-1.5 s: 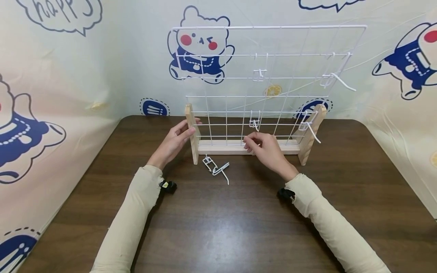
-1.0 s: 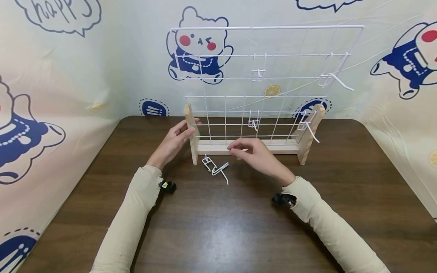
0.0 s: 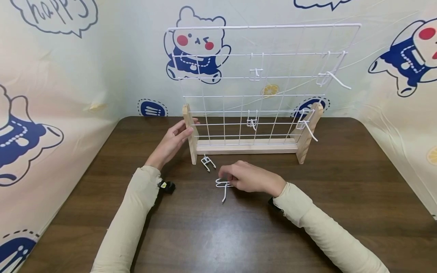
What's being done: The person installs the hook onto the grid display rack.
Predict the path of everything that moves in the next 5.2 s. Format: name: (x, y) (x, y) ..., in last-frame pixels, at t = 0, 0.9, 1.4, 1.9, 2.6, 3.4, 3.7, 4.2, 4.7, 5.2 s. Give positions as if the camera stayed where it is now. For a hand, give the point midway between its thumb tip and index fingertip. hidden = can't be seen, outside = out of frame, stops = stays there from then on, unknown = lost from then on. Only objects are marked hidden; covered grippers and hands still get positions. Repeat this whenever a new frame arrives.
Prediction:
white wire hook: (224, 186) (228, 184) (231, 171) (229, 163) (228, 154) (213, 118) (210, 98) (207, 65) (213, 71) (213, 71)
right hand: (221, 180) (227, 184) (229, 172) (227, 165) (225, 156) (206, 121) (202, 101) (197, 69) (202, 75) (196, 109)

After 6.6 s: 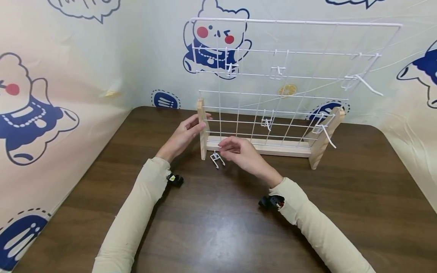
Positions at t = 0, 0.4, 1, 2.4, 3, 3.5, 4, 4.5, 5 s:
white wire hook: (216, 159) (216, 160) (216, 163) (223, 183) (223, 179) (223, 177) (221, 166) (222, 156) (224, 147)
right hand: (213, 150) (209, 160) (213, 172) (220, 184) (221, 183) (221, 180) (218, 171) (217, 159) (219, 149)

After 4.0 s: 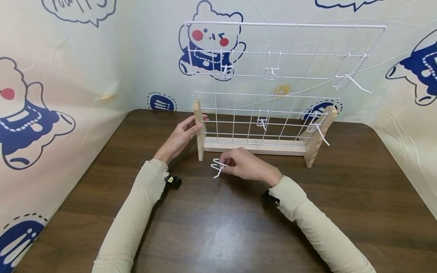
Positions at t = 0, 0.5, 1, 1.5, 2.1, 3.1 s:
white wire hook: (218, 166) (219, 156) (220, 147) (213, 129) (206, 116) (209, 119)
right hand: (215, 171) (214, 159) (216, 149) (209, 133) (199, 119) (203, 129)

